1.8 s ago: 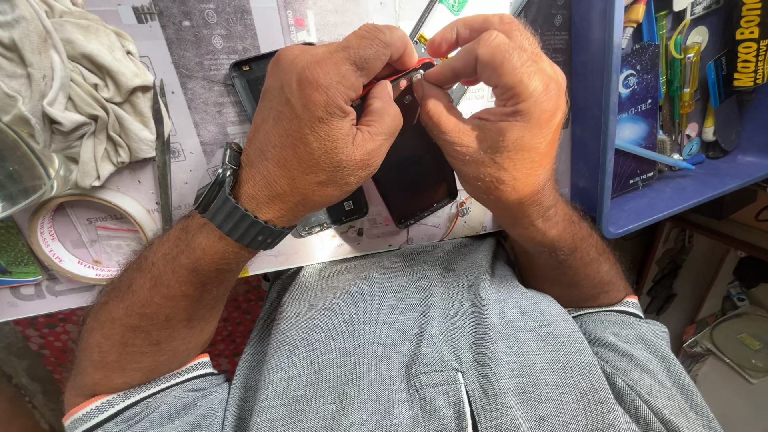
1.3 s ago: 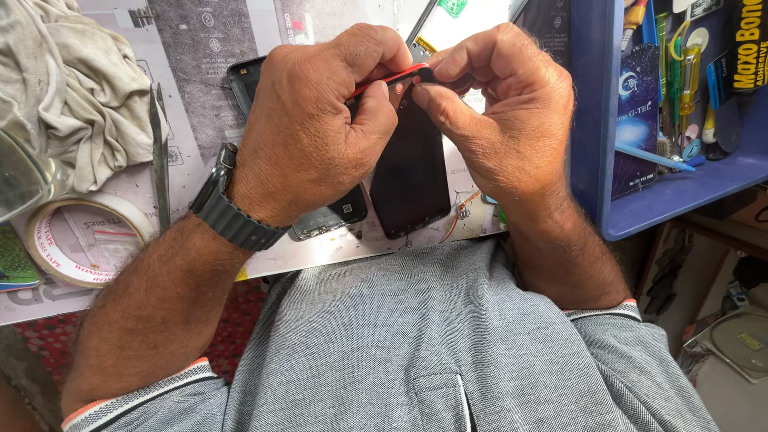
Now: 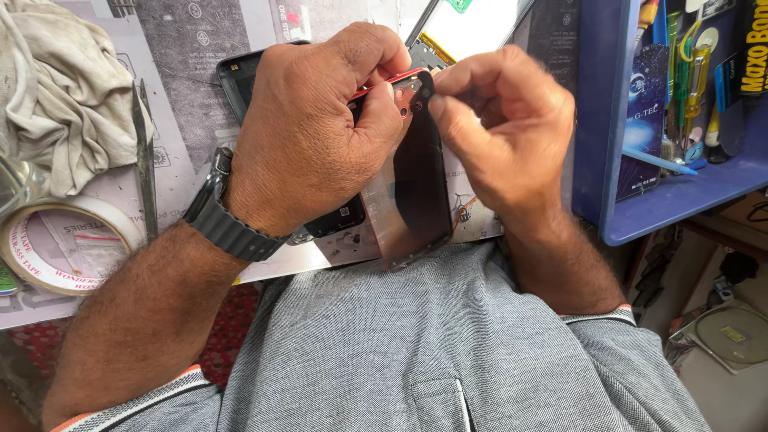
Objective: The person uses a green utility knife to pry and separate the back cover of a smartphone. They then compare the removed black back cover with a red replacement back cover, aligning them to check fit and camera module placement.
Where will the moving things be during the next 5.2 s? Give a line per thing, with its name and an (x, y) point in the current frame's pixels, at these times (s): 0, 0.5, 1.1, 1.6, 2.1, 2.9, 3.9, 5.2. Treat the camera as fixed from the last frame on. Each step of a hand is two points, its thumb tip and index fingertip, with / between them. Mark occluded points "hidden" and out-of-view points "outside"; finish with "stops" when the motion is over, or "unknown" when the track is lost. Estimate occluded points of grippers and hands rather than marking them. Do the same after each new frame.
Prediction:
red phone back cover: (406, 174) (392, 170) (404, 177) (409, 180) (412, 181) (468, 159) (433, 145) (418, 140)
left hand: (391, 72)/(405, 74) (387, 78)/(389, 78) (390, 88)/(400, 81) (393, 92)/(408, 87) (405, 97)/(417, 100) (439, 87)/(462, 64) (373, 50)/(446, 1) outside/(160, 73)
right hand: (435, 98)/(446, 87) (413, 94)/(418, 82) (412, 94)/(428, 91) (426, 112)/(435, 99) (442, 102)/(457, 92) (470, 163)/(464, 113) (378, 240)/(458, 94) (444, 132)/(445, 80)

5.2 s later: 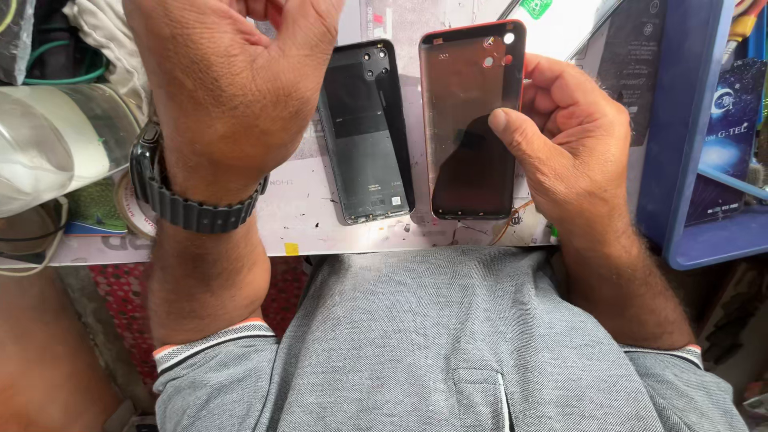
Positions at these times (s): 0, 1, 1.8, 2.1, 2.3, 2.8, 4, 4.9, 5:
red phone back cover: (472, 120) (466, 135) (522, 145) (520, 143) (525, 142) (510, 130) (505, 109) (496, 85) (510, 86)
small black camera lens cover: (642, 128) (642, 128) (642, 128) (642, 128) (642, 128) (642, 128) hidden hidden (562, 60)
left hand: outside/(281, 44) (455, 67)/(458, 39) (476, 59)/(486, 44) (484, 61)/(493, 45) (499, 59)/(505, 42) (491, 51)/(486, 38) (469, 33)/(470, 15) (510, 53)/outside (514, 52)/outside
right hand: (497, 113)/(502, 68) (497, 126)/(496, 73) (593, 134)/(468, 126) (586, 147)/(463, 149) (589, 144)/(465, 143) (633, 153)/(557, 122) (564, 117)/(566, 103) (544, 105)/(557, 73) (574, 77)/(588, 51)

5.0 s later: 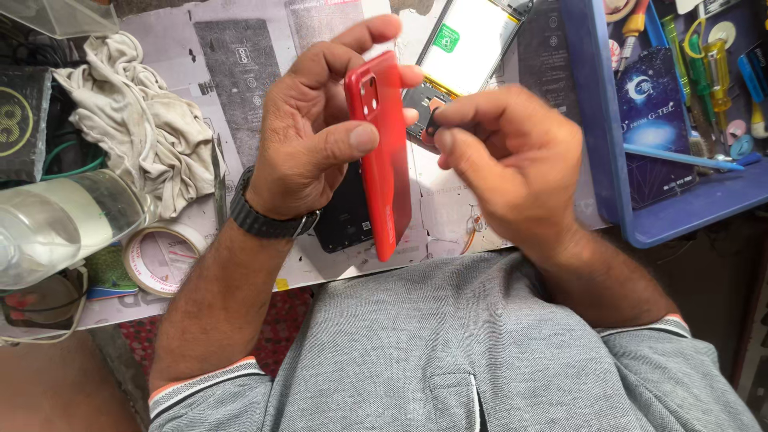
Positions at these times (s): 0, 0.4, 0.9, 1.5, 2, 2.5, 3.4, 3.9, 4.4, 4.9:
red phone back cover: (382, 154) (398, 136) (411, 130) (417, 145) (412, 152) (410, 154) (410, 152) (414, 151) (414, 157) (411, 163)
small black camera lens cover: (433, 120) (431, 107) (435, 112) (431, 125) (396, 139) (390, 138) (387, 133) (390, 133) stops
left hand: (370, 131)/(375, 74) (369, 117)/(383, 65) (373, 119)/(391, 72) (382, 139)/(397, 88) (383, 162)/(382, 126) (378, 165)/(378, 134) (376, 167)/(378, 138) (378, 163)/(381, 138) (382, 168)/(387, 139) (380, 170)/(382, 139)
right hand: (441, 134)/(445, 113) (456, 107)/(438, 101) (455, 118)/(449, 87) (452, 134)/(442, 105) (423, 146)/(426, 114) (419, 145)/(434, 110) (416, 138)/(438, 111) stops

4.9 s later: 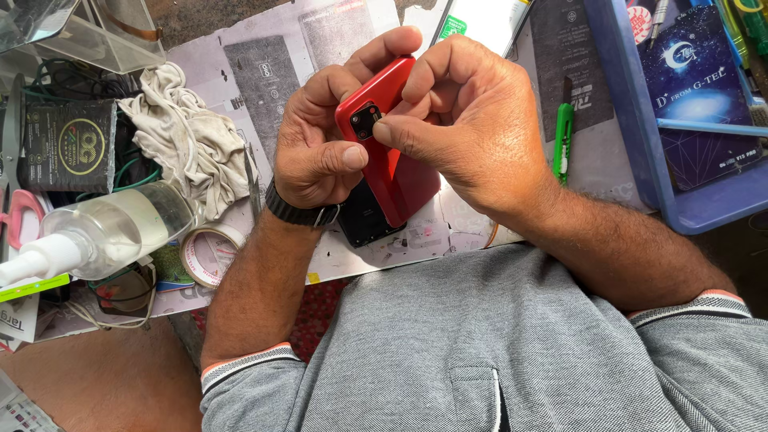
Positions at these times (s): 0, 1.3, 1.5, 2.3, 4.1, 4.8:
red phone back cover: (388, 144) (205, 137) (211, 134) (245, 149) hidden (284, 86)
small black camera lens cover: (366, 121) (429, 182) stops
opened phone body with exposed battery: (476, 26) (476, 26) (476, 26) (476, 26) (447, 118) (432, 104)
left hand: (357, 153)/(358, 123) (109, 147)/(166, 105) (102, 149)/(135, 95) (174, 143)/(190, 130) unknown
right hand: (386, 121)/(407, 94) (413, 186)/(410, 175) (415, 185)/(413, 173) (439, 169)/(443, 155) (432, 100)/(440, 90) (434, 87)/(442, 38)

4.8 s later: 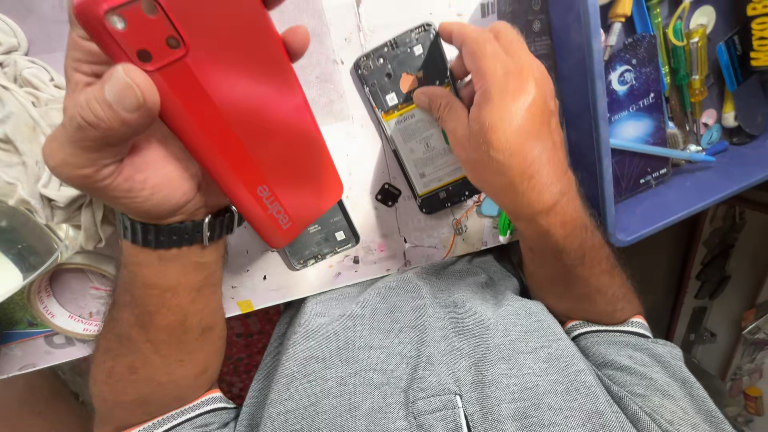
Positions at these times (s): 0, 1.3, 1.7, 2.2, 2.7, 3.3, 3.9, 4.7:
red phone back cover: (222, 96) (278, 152) (265, 148) (304, 171) (349, 177) (342, 182) (356, 187) (355, 165)
opened phone body with exposed battery: (420, 120) (407, 177) stops
left hand: (138, 85)/(159, 23) (198, 112)/(216, 54) (179, 125)/(224, 46) (267, 152)/(259, 84) (319, 129)/(273, 84) (318, 118)/(306, 59) (322, 119)/(313, 63) (302, 84)/(303, 85)
right hand: (421, 97)/(442, 36) (414, 162)/(400, 113) (415, 144)/(403, 115) (310, 236)/(336, 151) (385, 173)/(390, 105) (381, 168)/(374, 105) (381, 153)/(388, 92) (401, 186)/(368, 142)

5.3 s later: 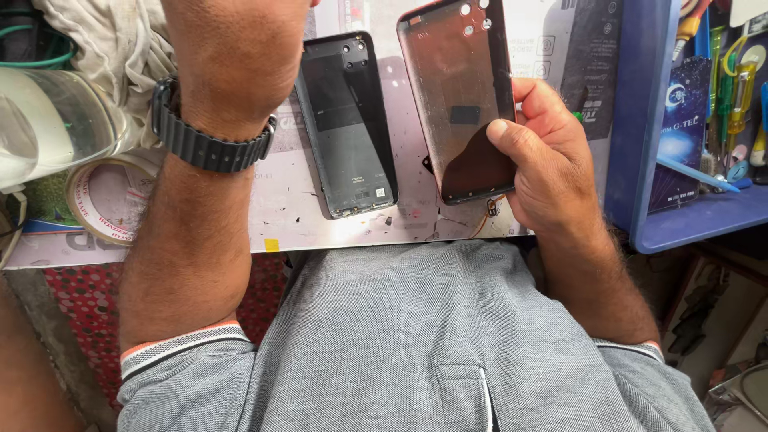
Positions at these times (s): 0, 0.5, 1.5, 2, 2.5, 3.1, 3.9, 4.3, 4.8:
red phone back cover: (460, 98) (457, 99) (462, 97) (474, 95) (474, 103) (460, 106) (448, 112) (445, 111) (439, 111)
black phone back cover: (347, 125) (347, 125) (347, 125) (333, 109) (314, 104) (304, 107) (296, 100) (301, 107) (292, 100)
right hand: (499, 127)/(486, 92) (496, 126)/(486, 92) (499, 123)/(492, 90) (511, 121)/(507, 88) (511, 131)/(504, 91) (497, 138)/(488, 105) (484, 141)/(474, 109) (483, 141)/(471, 108) (478, 138)/(465, 108)

